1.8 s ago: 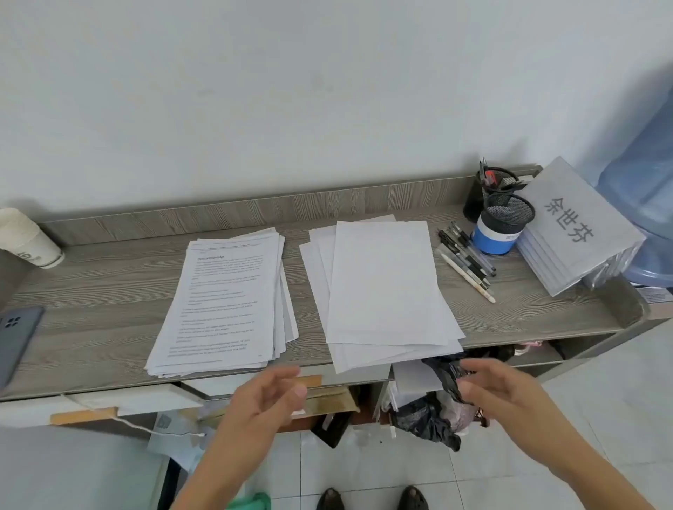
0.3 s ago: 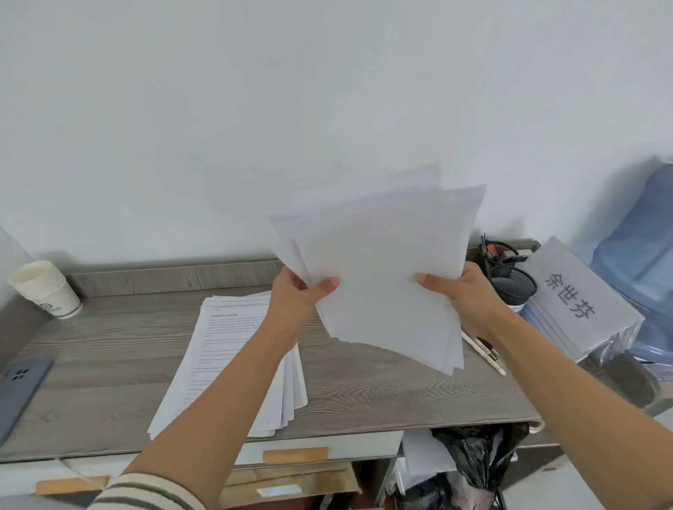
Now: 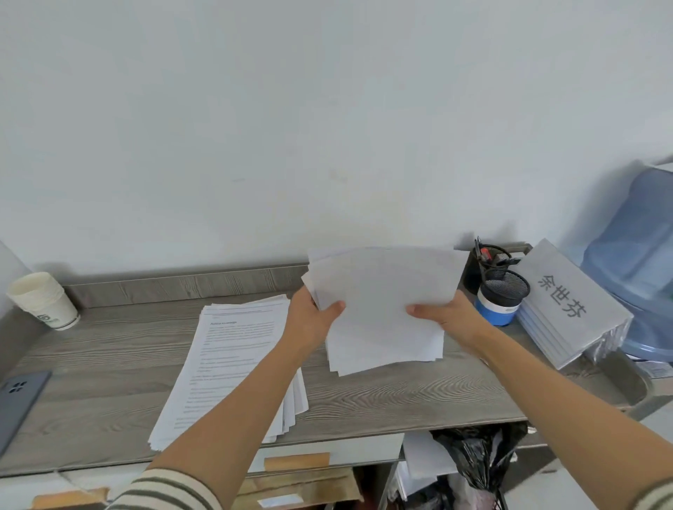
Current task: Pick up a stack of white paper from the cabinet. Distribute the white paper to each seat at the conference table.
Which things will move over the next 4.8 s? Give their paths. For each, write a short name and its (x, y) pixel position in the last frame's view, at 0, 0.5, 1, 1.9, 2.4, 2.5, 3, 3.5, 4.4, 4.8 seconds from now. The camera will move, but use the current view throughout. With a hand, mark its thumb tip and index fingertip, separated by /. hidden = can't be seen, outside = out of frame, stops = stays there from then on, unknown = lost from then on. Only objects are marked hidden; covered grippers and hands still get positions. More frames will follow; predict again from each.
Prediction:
stack of white paper: (384, 307) (386, 310) (386, 364) outside hidden hidden hidden hidden hidden hidden
left hand: (342, 302)/(335, 283) (360, 336)/(352, 320) (347, 371)/(344, 361) outside unknown
right hand: (406, 311)/(405, 292) (406, 342)/(407, 322) (417, 364)/(414, 362) outside unknown

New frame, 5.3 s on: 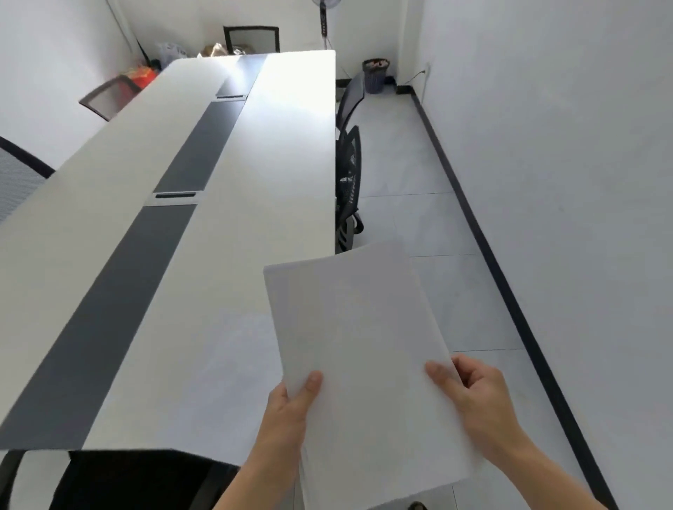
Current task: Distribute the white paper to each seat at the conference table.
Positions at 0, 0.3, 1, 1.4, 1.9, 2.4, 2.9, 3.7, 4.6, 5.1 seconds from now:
stack of white paper: (368, 376) (416, 308) (408, 172) (392, 139) (316, 145) (300, 160) (321, 119) (408, 54) (369, 36) (345, 41)
white paper sheet: hidden hidden hidden hidden (320, 133) (307, 169) (301, 166) (292, 161) stops
left hand: (323, 376)/(333, 375) (378, 308)/(381, 310) (370, 168)/(376, 174) (365, 138)/(370, 141) (303, 147)/(305, 148) (285, 165)/(283, 166) (300, 123)/(303, 124) (394, 52)/(395, 62) (355, 33)/(358, 39) (339, 37)/(336, 41)
right hand: (427, 366)/(430, 383) (477, 288)/(467, 313) (449, 164)/(443, 160) (422, 134)/(419, 135) (343, 109)/(343, 113) (322, 154)/(326, 156) (328, 94)/(329, 105) (422, 48)/(421, 49) (384, 31)/(381, 33) (344, 43)/(347, 47)

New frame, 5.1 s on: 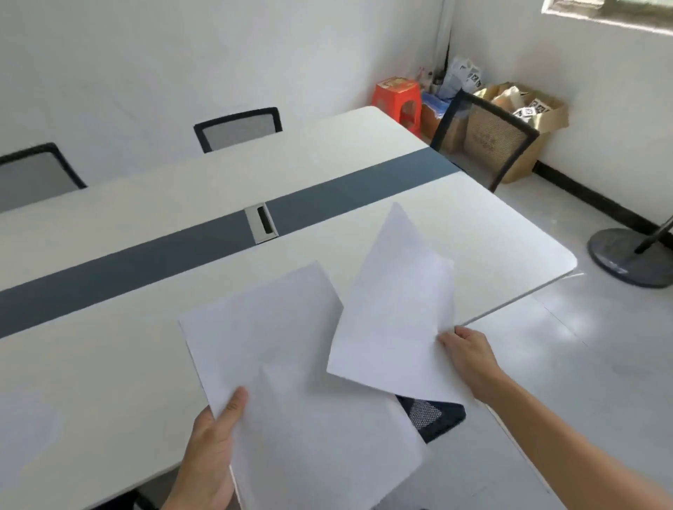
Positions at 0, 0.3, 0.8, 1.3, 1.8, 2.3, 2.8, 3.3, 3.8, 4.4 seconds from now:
stack of white paper: (297, 397) (263, 388) (293, 343) (434, 307) outside outside outside (633, 101) (545, 78) (491, 97)
white paper sheet: (397, 313) (390, 307) (386, 302) (386, 296) (387, 290) stops
left hand: (248, 388)/(259, 377) (207, 393)/(214, 381) (244, 337)/(251, 333) (388, 291)/(397, 290) (667, 290)/(661, 299) (659, 205)/(656, 214) (642, 135)/(636, 149) (606, 101)/(605, 100) (527, 79)/(529, 74) (478, 93)/(473, 96)
right hand: (441, 338)/(437, 350) (422, 332)/(422, 332) (406, 322)/(408, 327) (486, 289)/(468, 300) outside outside outside (653, 80)/(642, 94) (557, 69)/(552, 78) (439, 96)/(441, 100)

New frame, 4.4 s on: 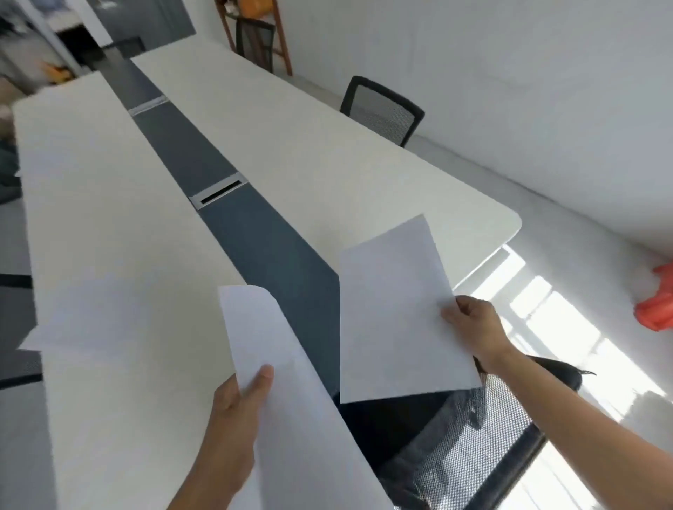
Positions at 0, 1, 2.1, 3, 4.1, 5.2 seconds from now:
stack of white paper: (294, 410) (284, 408) outside outside (469, 32) (385, 53)
white paper sheet: (400, 315) (359, 303) stops
white paper sheet: hidden hidden hidden hidden (498, 53) (352, 92)
left hand: (272, 366)/(281, 360) (256, 382)/(276, 374) outside outside/(672, 120) (457, 25)/(462, 26) (376, 50)/(377, 54)
right hand: (448, 315)/(441, 323) (392, 303)/(400, 296) outside outside (520, 14)/(519, 17) (348, 49)/(354, 51)

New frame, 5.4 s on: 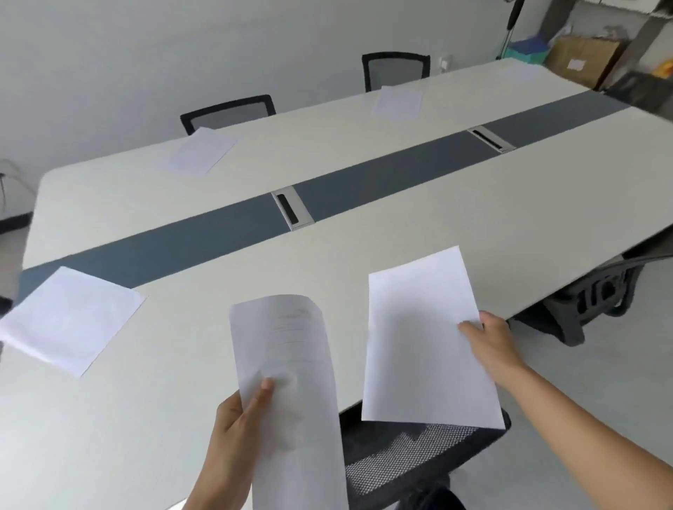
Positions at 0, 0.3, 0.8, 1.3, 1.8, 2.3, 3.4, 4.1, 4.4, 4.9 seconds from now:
stack of white paper: (290, 405) (287, 412) (315, 371) (474, 339) outside outside outside (617, 174) (598, 193) (612, 192)
white paper sheet: (429, 342) (403, 321) (380, 293) stops
left hand: (273, 378)/(294, 388) (270, 381)/(282, 389) (318, 340)/(335, 349) (517, 321)/(527, 343) outside outside outside outside outside outside
right hand: (463, 328)/(466, 337) (428, 301)/(432, 306) (431, 291)/(436, 280) (548, 348)/(503, 349) outside outside outside (668, 158)/(669, 166) (642, 179)/(644, 184) (664, 175)/(665, 178)

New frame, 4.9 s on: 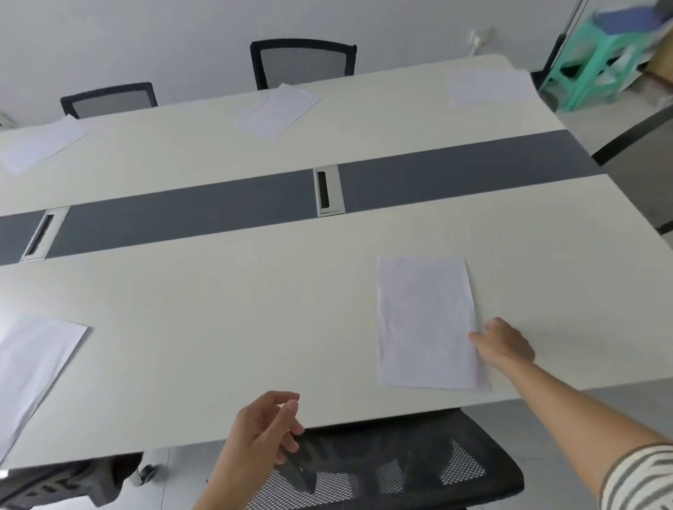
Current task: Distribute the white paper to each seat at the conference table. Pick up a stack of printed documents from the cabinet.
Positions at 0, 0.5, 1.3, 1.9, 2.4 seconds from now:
left hand: (293, 405)/(303, 405) (383, 413)/(393, 412) outside outside outside
right hand: (475, 334)/(489, 336) (589, 502)/(588, 495) outside outside outside

